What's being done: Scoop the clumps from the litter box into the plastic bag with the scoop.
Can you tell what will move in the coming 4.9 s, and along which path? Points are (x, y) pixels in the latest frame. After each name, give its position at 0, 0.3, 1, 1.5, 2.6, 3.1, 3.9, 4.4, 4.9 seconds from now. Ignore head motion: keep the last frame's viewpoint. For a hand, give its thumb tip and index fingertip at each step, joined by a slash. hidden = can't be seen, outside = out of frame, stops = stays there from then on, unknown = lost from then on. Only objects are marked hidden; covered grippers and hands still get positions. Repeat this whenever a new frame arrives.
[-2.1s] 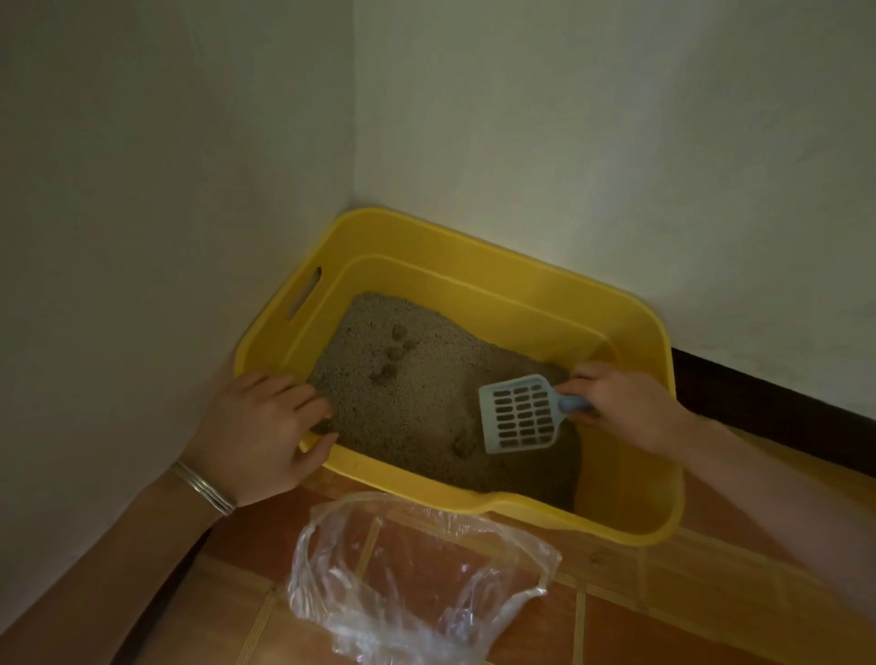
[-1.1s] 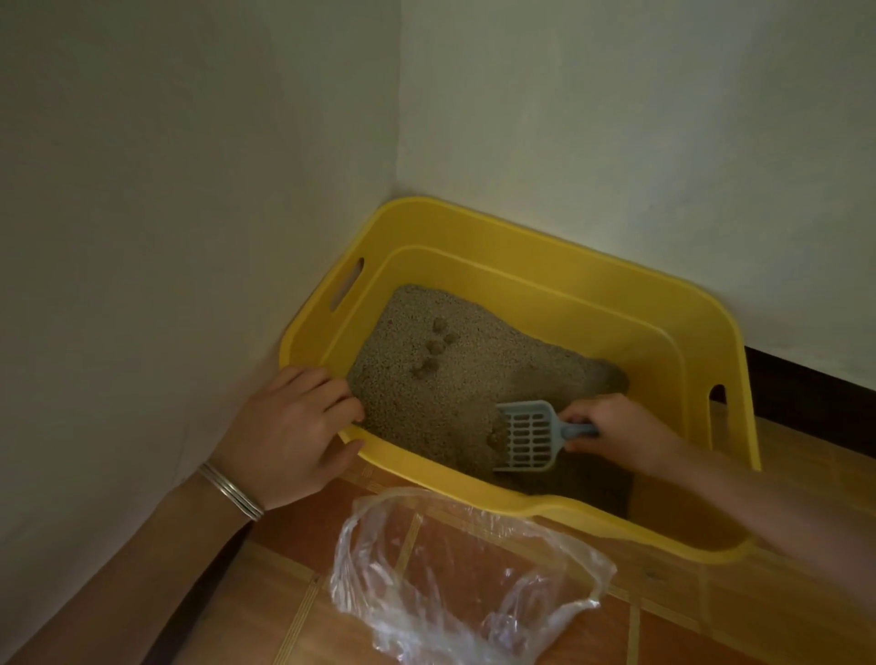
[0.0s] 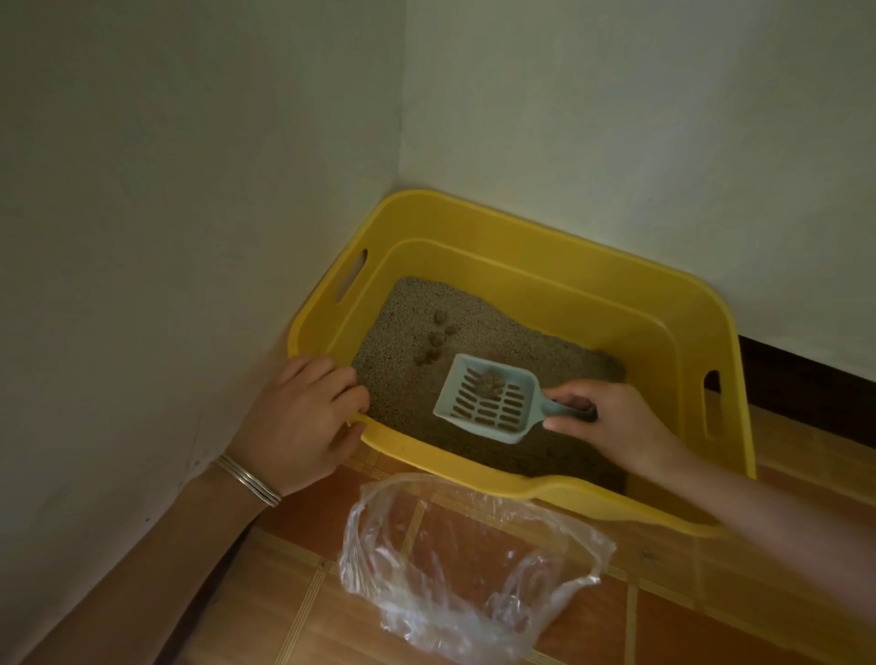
light blue litter scoop: (504, 402) (537, 410) (474, 555) (482, 550) (512, 366) (490, 351) (466, 333) (503, 380) (456, 362)
clear plastic bag: (469, 568) (469, 568) (446, 577) (449, 578) (467, 564) stops
large litter clump: (489, 384) (520, 388) (464, 524) (462, 541) (425, 589) stops
bunch of small litter clumps: (435, 337) (435, 337) (435, 337) (435, 337) (435, 337) (435, 337) (436, 325) (479, 378) (435, 361)
left hand: (361, 418)/(353, 416) (352, 452)/(362, 438) (361, 544)/(386, 492) (355, 549)/(375, 524) (365, 389)/(353, 373) (366, 383)/(366, 374) (367, 387)/(371, 382) stops
right hand: (543, 425)/(535, 394) (584, 445)/(576, 404) (514, 572)/(502, 526) (552, 599)/(532, 544) (545, 373)/(538, 352) (521, 358)/(520, 353) (493, 354)/(492, 331) (535, 385)/(523, 370) (479, 372)/(470, 352)

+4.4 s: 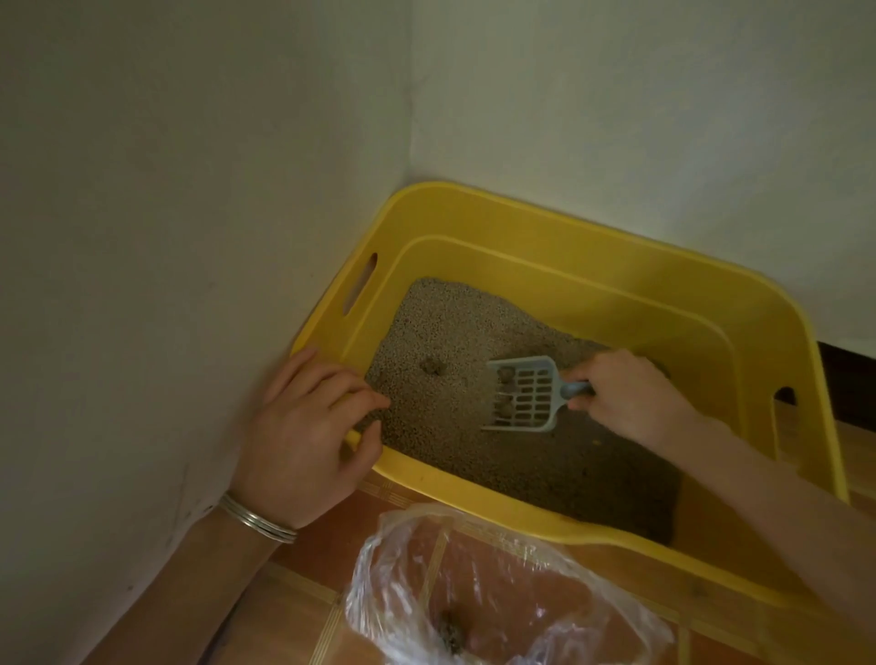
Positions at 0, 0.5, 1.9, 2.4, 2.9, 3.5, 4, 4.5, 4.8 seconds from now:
light blue litter scoop: (532, 394) (478, 373) (504, 403) (535, 476) (529, 643) (536, 604) (537, 593) (559, 575) (661, 436)
clear plastic bag: (495, 592) (495, 592) (495, 592) (495, 592) (473, 623) (474, 604) (479, 608) (496, 626) (486, 602)
bunch of small litter clumps: (505, 392) (456, 373) (480, 397) (494, 449) (500, 600) (517, 574) (484, 620) stops
left hand: (375, 416)/(381, 408) (373, 417)/(381, 408) (372, 415)/(377, 398) (356, 491)/(373, 442) outside/(401, 621) (382, 645)/(383, 644) (380, 649)/(390, 643) (406, 631)/(413, 617) (427, 534)/(432, 499)
right hand: (570, 400)/(555, 382) (505, 384)/(494, 361) (555, 423)/(539, 386) (609, 517)/(591, 450) outside/(578, 627) (615, 658)/(595, 606) (631, 628)/(592, 587) (660, 619)/(643, 573) (737, 480)/(724, 425)

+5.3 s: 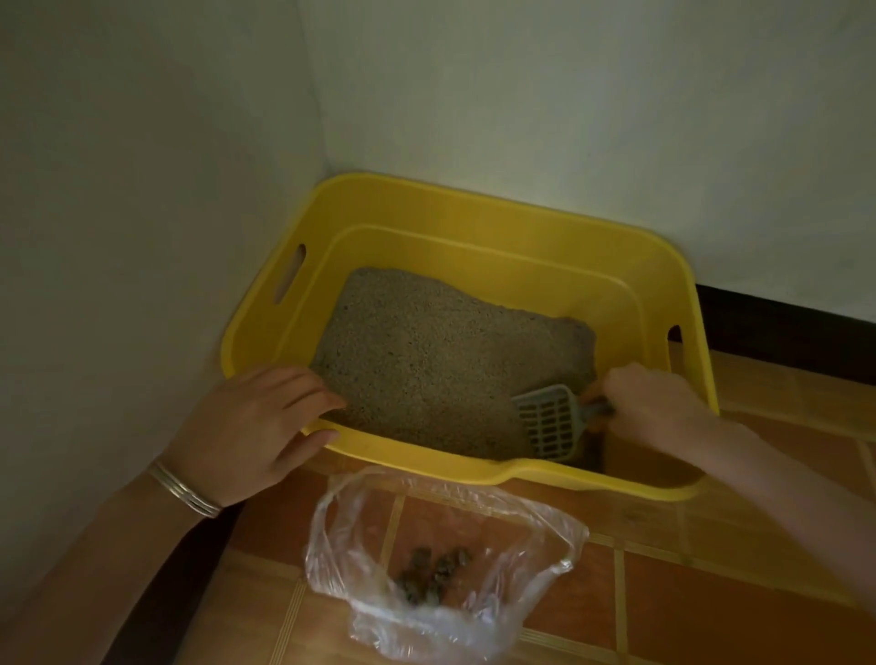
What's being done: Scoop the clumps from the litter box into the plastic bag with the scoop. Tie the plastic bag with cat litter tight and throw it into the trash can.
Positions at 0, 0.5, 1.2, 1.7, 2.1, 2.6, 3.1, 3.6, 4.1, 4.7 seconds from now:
light blue litter scoop: (557, 418) (420, 371) (516, 350) (408, 337) (412, 292) (496, 317) (544, 421) (555, 435) (552, 482) (552, 482)
left hand: (338, 430)/(338, 409) (342, 430)/(338, 420) (348, 426)/(342, 422) (345, 427)/(344, 423) (344, 426)/(345, 424) (343, 424)/(339, 427) (344, 424)/(338, 423) (342, 438)/(345, 437) (343, 564)/(367, 525) (312, 550)/(321, 536)
right hand: (586, 416)/(572, 401) (441, 373)/(431, 360) (545, 353)/(536, 335) (432, 340)/(425, 327) (448, 311)/(450, 287) (542, 340)/(540, 310) (578, 415)/(575, 396) (580, 432)/(574, 397) (525, 582)/(509, 540) (552, 577)/(541, 563)

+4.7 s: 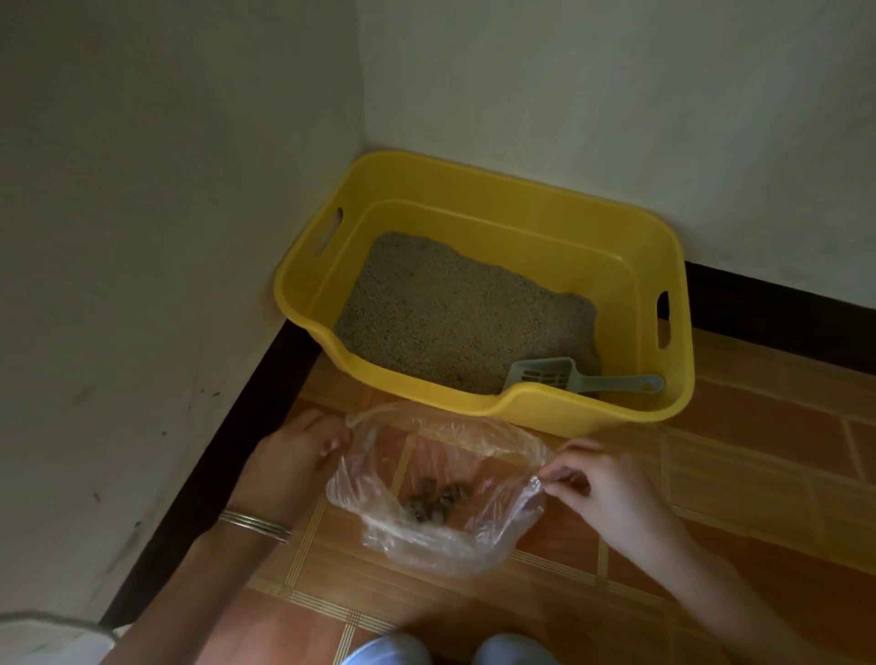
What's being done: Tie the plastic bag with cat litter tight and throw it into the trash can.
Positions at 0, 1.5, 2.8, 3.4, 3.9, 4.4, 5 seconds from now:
clear plastic bag: (438, 490) (419, 460) (446, 491) (446, 488) (450, 492) (445, 501) (445, 505)
bunch of small litter clumps: (439, 499) (439, 475) hidden hidden hidden hidden hidden
left hand: (338, 457)/(349, 439) (347, 404)/(347, 391) (445, 417)/(441, 398) (440, 425)/(435, 422) (456, 437)/(451, 398) (446, 467)/(447, 422) (448, 433)/(452, 440)
right hand: (541, 489)/(532, 477) (509, 406)/(507, 398) (447, 430)/(454, 404) (451, 425)/(452, 432) (455, 419)/(454, 431) (456, 449)/(453, 438) (458, 457)/(461, 445)

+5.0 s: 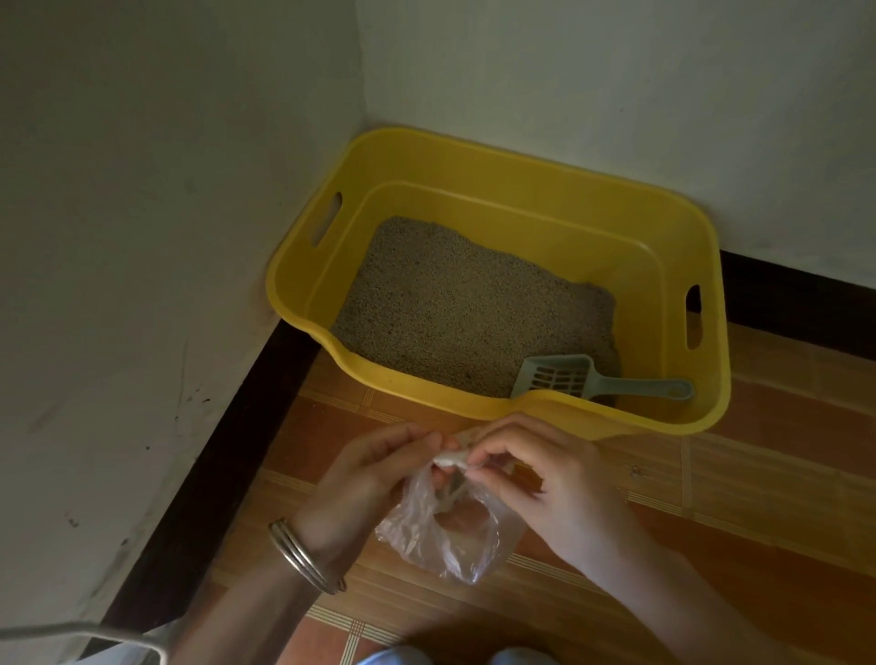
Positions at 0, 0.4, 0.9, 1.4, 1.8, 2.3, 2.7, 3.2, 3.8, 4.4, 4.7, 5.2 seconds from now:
clear plastic bag: (452, 518) (443, 498) (441, 499) (437, 517) (449, 503) (459, 470) (677, 30) hidden hidden hidden hidden hidden
left hand: (456, 451)/(460, 454) (416, 449)/(408, 421) (329, 463)/(316, 460) (428, 455)/(418, 425) (451, 457)/(429, 403) (429, 367)/(426, 346) (389, 169)/(362, 153) unknown
right hand: (467, 474)/(470, 461) (485, 460)/(491, 454) (552, 507)/(552, 508) (479, 506)/(466, 485) (456, 471)/(456, 432) (476, 414)/(472, 406) outside/(803, 7) unknown

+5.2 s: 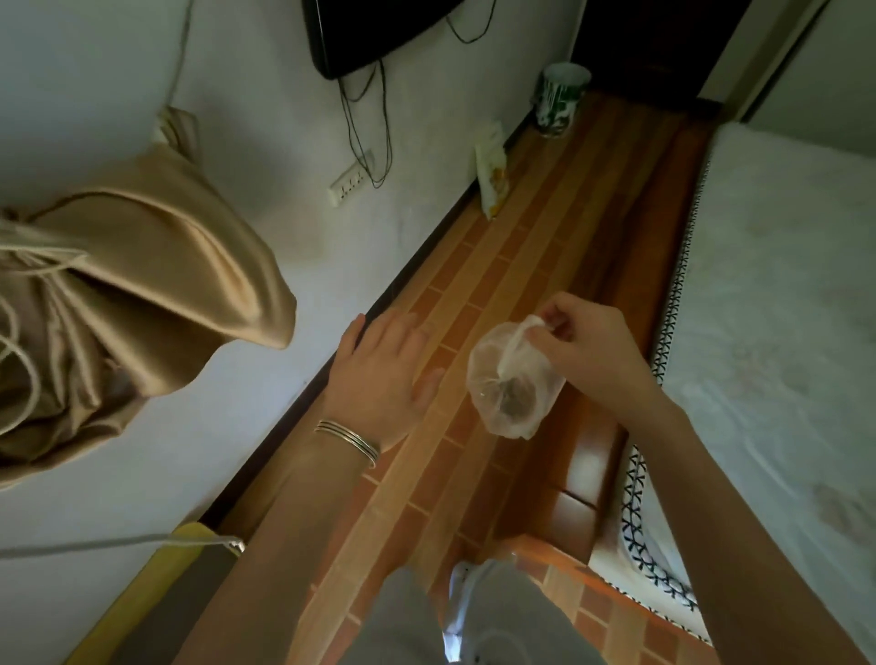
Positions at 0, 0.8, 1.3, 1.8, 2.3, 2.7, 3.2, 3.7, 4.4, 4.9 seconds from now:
clear plastic bag: (513, 380) (549, 187) (550, 153) (606, 63) (622, 58) outside outside outside outside outside
left hand: (437, 368)/(426, 330) (493, 182)/(494, 162) (507, 142)/(510, 123) (576, 60)/(571, 59) (590, 43)/(589, 36) outside outside outside outside outside
right hand: (525, 327)/(530, 326) (566, 156)/(567, 157) (569, 117)/(570, 118) (615, 58)/(621, 51) (626, 33)/(632, 40) outside outside outside outside outside

